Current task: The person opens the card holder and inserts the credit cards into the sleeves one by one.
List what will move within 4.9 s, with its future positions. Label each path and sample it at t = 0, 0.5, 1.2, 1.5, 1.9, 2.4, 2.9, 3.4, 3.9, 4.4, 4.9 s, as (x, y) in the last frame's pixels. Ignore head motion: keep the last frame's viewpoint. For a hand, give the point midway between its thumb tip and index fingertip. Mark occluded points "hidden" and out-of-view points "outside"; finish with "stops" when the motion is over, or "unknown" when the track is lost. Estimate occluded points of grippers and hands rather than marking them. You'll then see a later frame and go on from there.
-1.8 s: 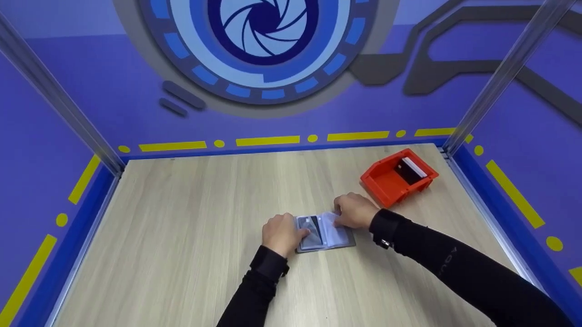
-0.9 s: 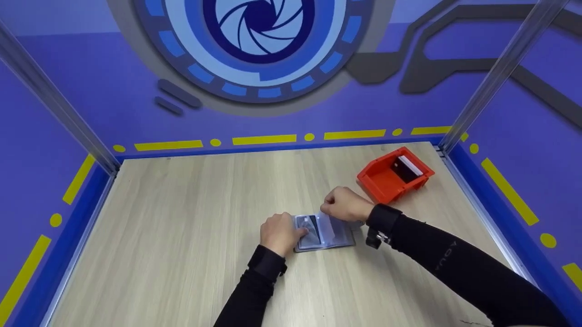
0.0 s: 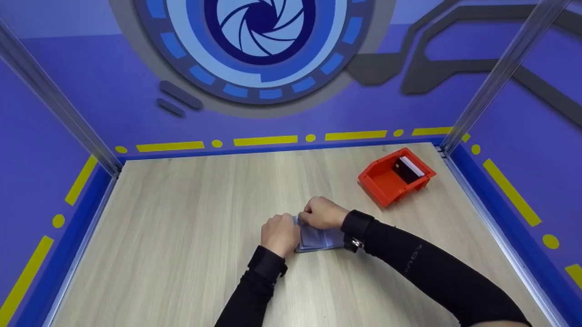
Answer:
black credit card: (406, 172) (406, 172) (406, 172) hidden hidden hidden hidden (380, 168) (348, 200) (336, 227) (328, 227)
right hand: (309, 223) (304, 224) (346, 184) (385, 170) (404, 170) (406, 167) (407, 169) (387, 173) (355, 200) (344, 226) (337, 226)

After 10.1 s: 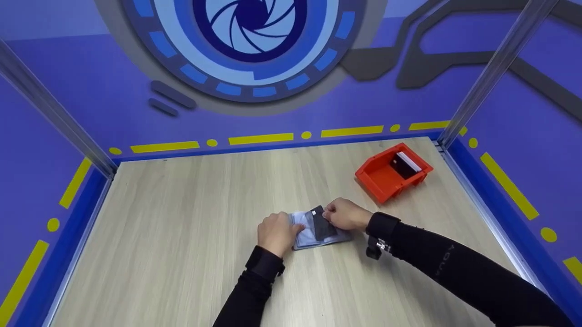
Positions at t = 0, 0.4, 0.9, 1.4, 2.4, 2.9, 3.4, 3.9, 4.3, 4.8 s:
black credit card: (321, 223) (321, 222) (317, 223) (311, 226) (305, 229) stops
right hand: (331, 222) (328, 219) (327, 223) (322, 226) (318, 229) (324, 214) (335, 220) stops

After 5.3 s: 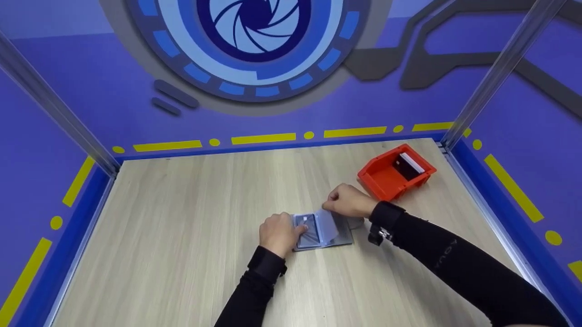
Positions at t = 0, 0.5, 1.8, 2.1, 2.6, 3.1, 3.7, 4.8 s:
black credit card: (406, 167) (406, 167) (406, 167) hidden hidden hidden (403, 161) (332, 231)
right hand: (331, 213) (315, 219) (337, 188) (372, 169) (407, 165) (410, 165) (406, 163) (343, 230)

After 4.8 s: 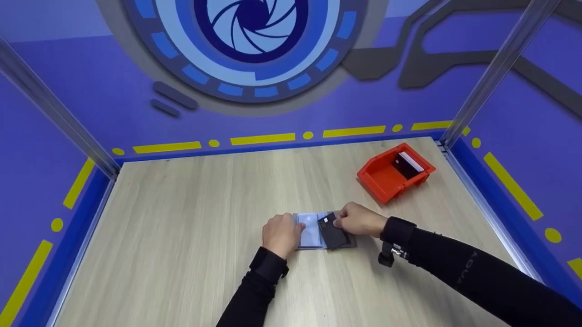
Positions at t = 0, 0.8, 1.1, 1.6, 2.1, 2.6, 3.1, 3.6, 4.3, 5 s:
black credit card: (332, 231) (324, 227) (322, 228) (314, 229) (312, 231) (310, 231) (312, 232) (312, 232) (312, 232) hidden
right hand: (342, 229) (334, 226) (332, 227) (330, 230) (326, 232) (328, 232) (351, 208) (347, 215) (335, 215) (327, 228)

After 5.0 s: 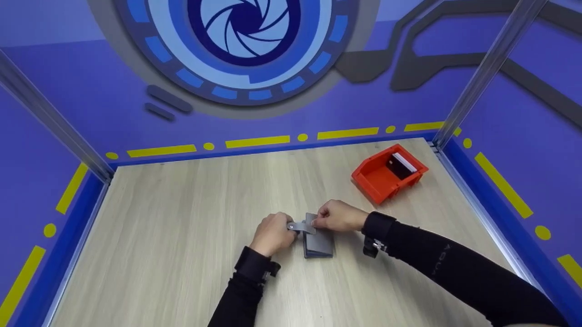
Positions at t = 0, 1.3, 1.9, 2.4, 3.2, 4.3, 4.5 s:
gray card holder with clear sleeves: (317, 237) (318, 239) (319, 234) (328, 203) (318, 223) (322, 227) (323, 227)
left hand: (298, 237) (300, 238) (301, 239) (303, 238) (301, 233) (314, 234) (316, 234)
right hand: (322, 229) (322, 232) (328, 229) (333, 202) (315, 227) (332, 224) (336, 228)

